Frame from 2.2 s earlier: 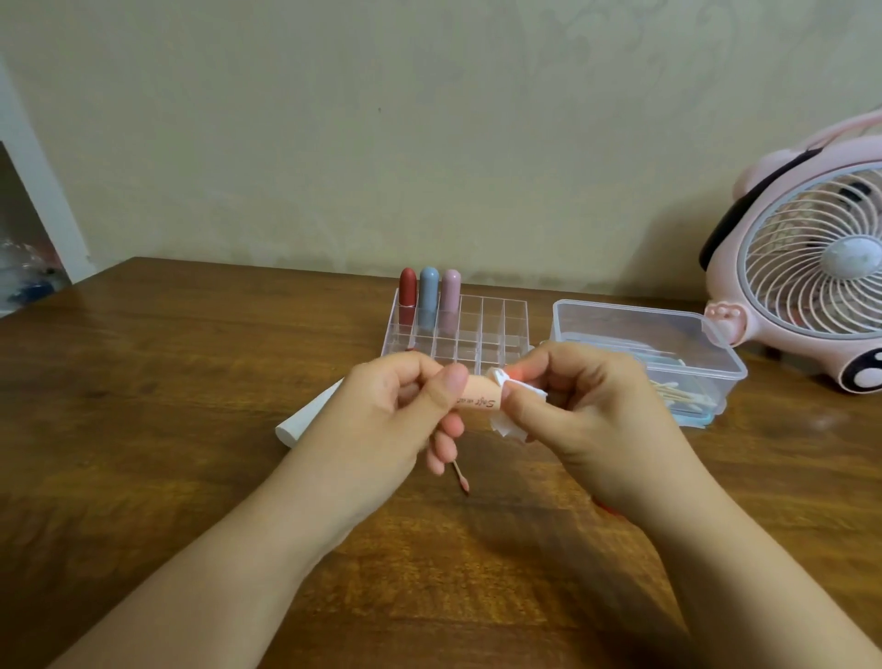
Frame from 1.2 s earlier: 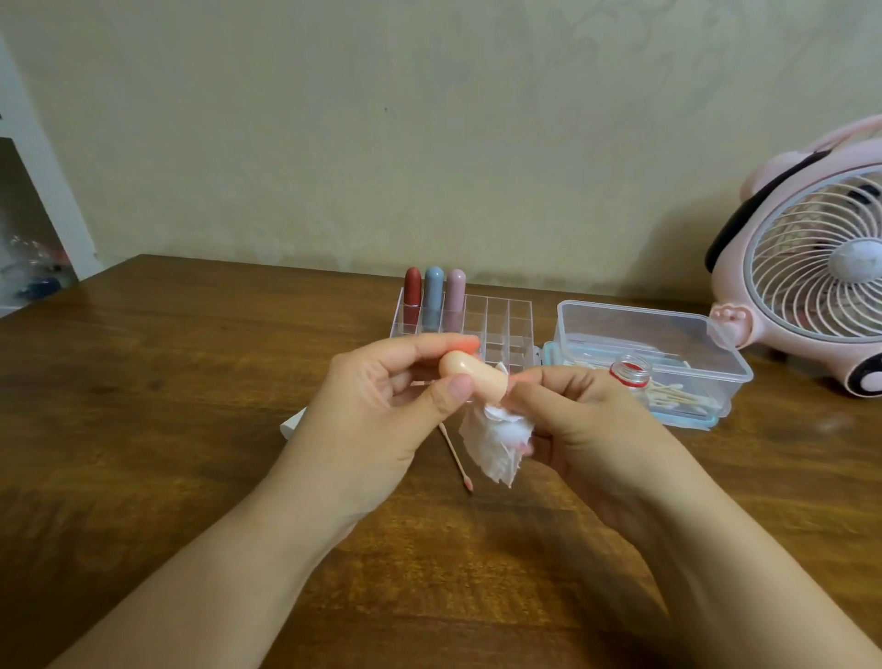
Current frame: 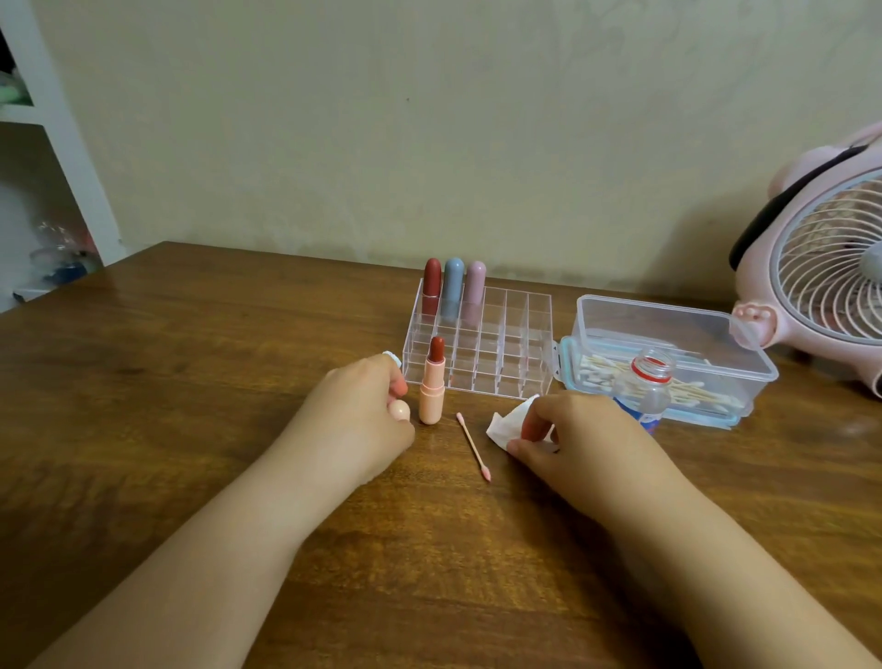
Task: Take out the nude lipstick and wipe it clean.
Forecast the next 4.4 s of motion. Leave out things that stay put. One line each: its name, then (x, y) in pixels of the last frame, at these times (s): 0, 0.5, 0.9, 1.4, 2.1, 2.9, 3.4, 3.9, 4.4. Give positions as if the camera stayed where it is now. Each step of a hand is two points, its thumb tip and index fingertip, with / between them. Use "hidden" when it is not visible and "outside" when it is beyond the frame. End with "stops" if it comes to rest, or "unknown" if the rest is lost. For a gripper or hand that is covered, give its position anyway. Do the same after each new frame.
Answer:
open nude lipstick tube with red tip: (433, 382) (434, 381) (437, 387) (437, 385) (436, 385) (467, 324) (485, 336) (490, 338) (486, 331)
crumpled white tissue: (515, 425) (524, 426) (523, 427) (540, 422) stops
pink-tipped cotton swab: (474, 447) (474, 447) (474, 447) (474, 447) (508, 389) (553, 328) (558, 324) stops
left hand: (405, 411)/(407, 379) (456, 396)/(430, 363) (452, 395)/(434, 373) (454, 399)/(438, 382) (453, 403)/(410, 360) (484, 344)/(489, 321) (504, 369)/(507, 334) (505, 367)/(509, 332) (494, 349)/(526, 330)
right hand: (504, 431)/(514, 431) (494, 413)/(497, 395) (490, 410)/(490, 403) (480, 423)/(476, 425) (509, 402)/(514, 413) (561, 337)/(535, 342) (570, 334)/(551, 329) stops

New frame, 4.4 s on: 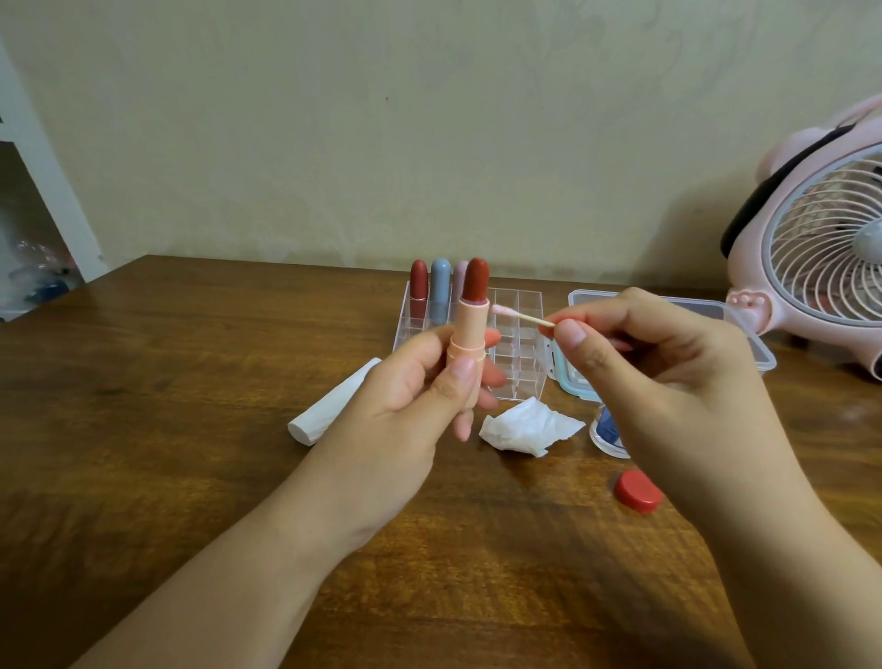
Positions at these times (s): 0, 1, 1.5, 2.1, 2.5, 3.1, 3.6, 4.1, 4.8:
left hand: (479, 354)/(513, 332) (481, 361)/(491, 345) (484, 354)/(500, 355) (468, 343)/(514, 355) (485, 365)/(485, 336) (480, 353)/(503, 352) (469, 334)/(514, 344) (480, 369)/(492, 335) (486, 363)/(500, 338)

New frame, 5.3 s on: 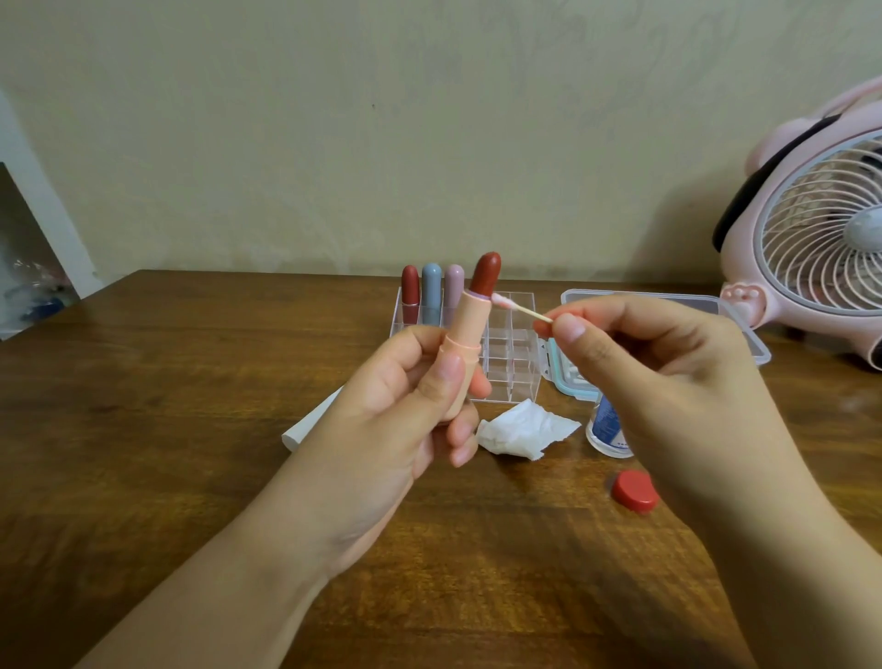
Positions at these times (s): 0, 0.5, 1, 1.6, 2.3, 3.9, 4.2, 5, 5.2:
pink-tipped cotton swab: (550, 320) (554, 320) (553, 319) (532, 335) (539, 328) hidden (546, 319) (522, 349) (525, 351)
left hand: (469, 360)/(492, 352) (472, 342)/(501, 356) (451, 342)/(513, 364) (442, 333)/(511, 363) (452, 347)/(484, 358) (465, 356)/(502, 354) (467, 359)/(505, 375) (467, 361)/(521, 370) (490, 362)/(515, 358)
right hand: (556, 328)/(529, 334) (560, 325)/(533, 335) (559, 325)/(534, 335) (533, 344)/(519, 347) (544, 330)/(523, 344) unknown

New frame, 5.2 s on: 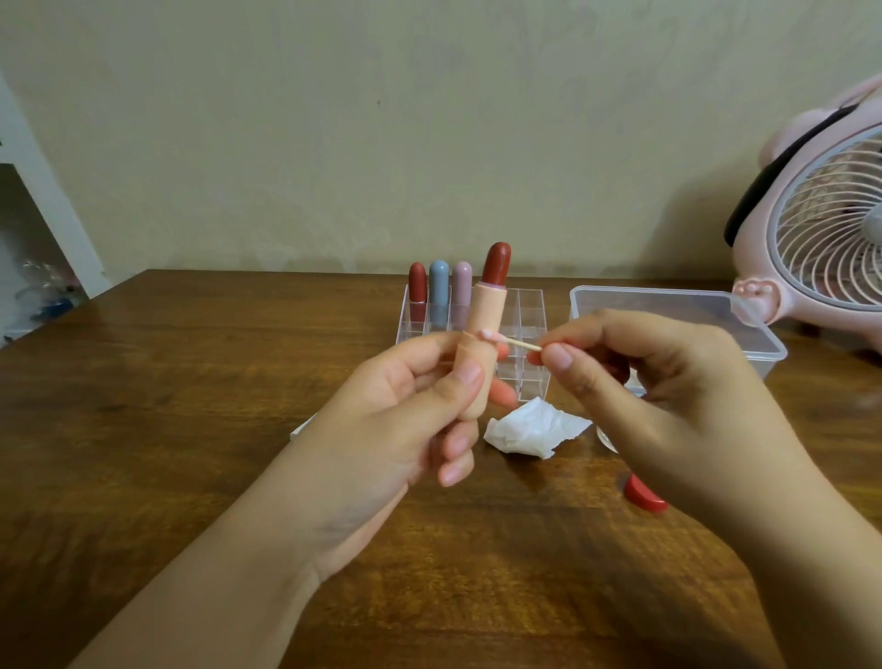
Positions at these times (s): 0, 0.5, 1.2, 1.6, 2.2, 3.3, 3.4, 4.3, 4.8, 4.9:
pink-tipped cotton swab: (539, 348) (560, 324) (566, 318) (566, 318) (572, 315) (546, 342) (547, 341) (561, 327) (540, 345) (542, 345)
left hand: (503, 359)/(528, 355) (493, 373)/(523, 371) (500, 378)/(534, 378) (503, 376)/(537, 376) (491, 366)/(518, 379) (494, 368)/(510, 360) (489, 363)/(512, 355) (502, 373)/(528, 386) (499, 374)/(508, 354) (500, 369)/(511, 358)
right hand: (545, 357)/(525, 368) (565, 334)/(556, 334) (573, 332)/(555, 329) (573, 332)/(557, 330) (581, 321)/(569, 323) (553, 355)/(538, 353) (558, 354)/(542, 349) (564, 341)/(548, 336) (548, 355)/(537, 359) (551, 357)/(534, 358)

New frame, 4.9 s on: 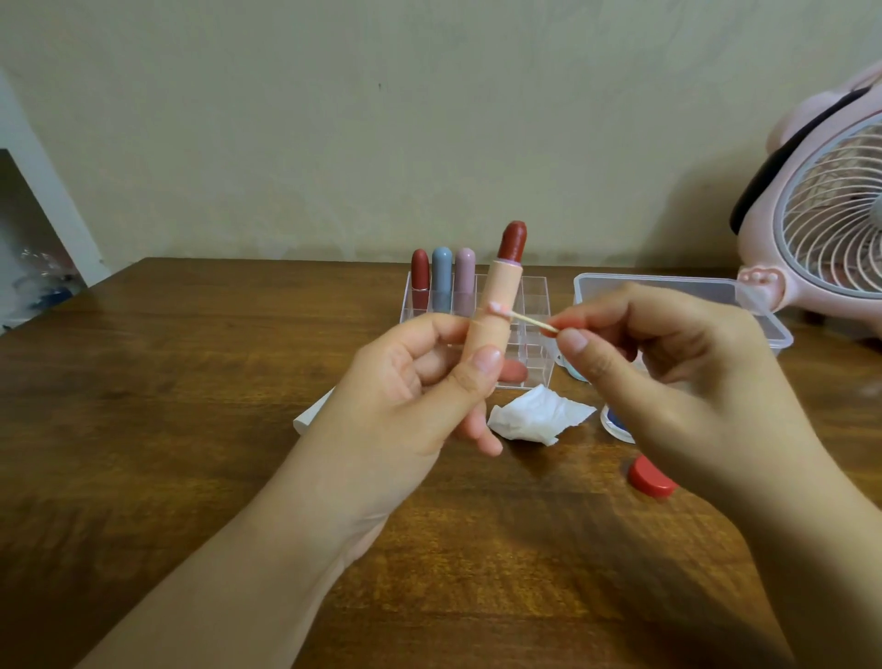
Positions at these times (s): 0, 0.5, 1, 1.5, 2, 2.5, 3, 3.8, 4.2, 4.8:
open nude lipstick tube with red tip: (496, 308) (496, 308) (495, 305) (496, 305) (504, 310) (514, 314) (509, 307) (514, 313) (501, 306) (478, 303)
pink-tipped cotton swab: (550, 328) (578, 299) (558, 316) (547, 328) (585, 292) (589, 296) (605, 289) (599, 291) (585, 298) (540, 330)
left hand: (508, 352)/(518, 342) (497, 342)/(528, 366) (500, 346)/(520, 350) (497, 349)/(521, 351) (502, 337)/(541, 357) (504, 354)/(549, 366) (500, 348)/(547, 357) (507, 351)/(548, 361) (505, 353)/(516, 358) (509, 351)/(466, 345)
right hand: (559, 340)/(542, 341) (583, 311)/(567, 307) (567, 327)/(551, 325) (551, 339)/(539, 340) (595, 307)/(576, 303) (594, 302)/(576, 301) (613, 291)/(593, 303) (609, 295)/(584, 313) (593, 306)/(565, 316) (544, 335)/(531, 353)

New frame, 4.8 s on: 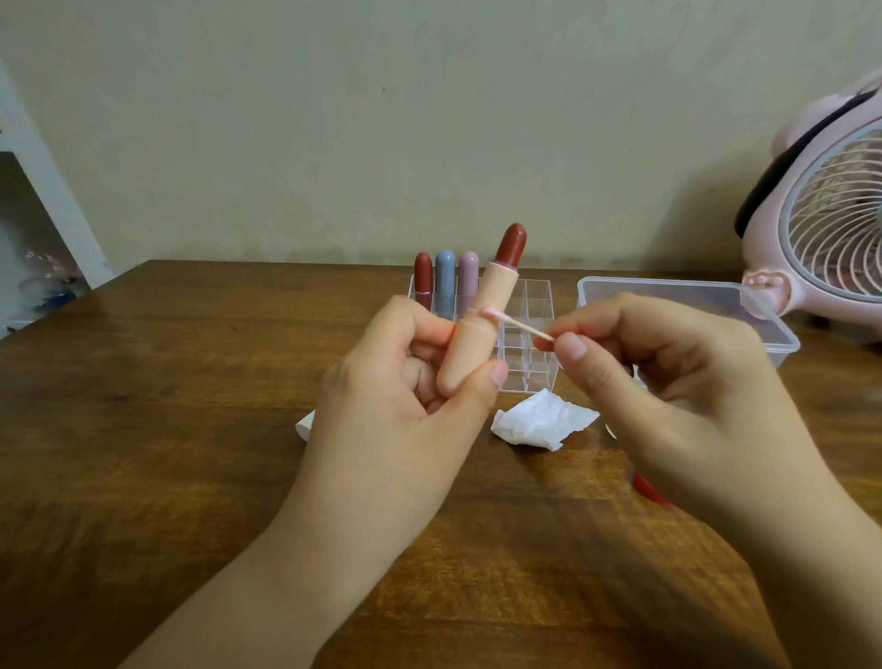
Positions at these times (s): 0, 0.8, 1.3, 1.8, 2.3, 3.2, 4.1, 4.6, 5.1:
open nude lipstick tube with red tip: (484, 308) (498, 309) (502, 311) (514, 317) (490, 312) (505, 316) (497, 318) stops
pink-tipped cotton swab: (546, 335) (565, 335) (565, 330) (553, 331) (544, 332) (553, 330) (557, 333) (535, 340) (538, 333)
left hand: (515, 357)/(471, 350) (519, 366)/(500, 356) (533, 363)/(510, 358) (516, 352)/(544, 360) (496, 341)/(533, 344) (494, 340)/(554, 362) (490, 343)/(551, 357) (501, 344)/(551, 352) (509, 348)/(538, 343)
right hand: (550, 341)/(537, 359) (572, 338)/(561, 362) (562, 323)/(568, 357) (551, 332)/(557, 350) (541, 333)/(546, 351) (549, 331)/(554, 349) (565, 334)/(555, 347) (532, 342)/(535, 353) (544, 339)/(539, 352)

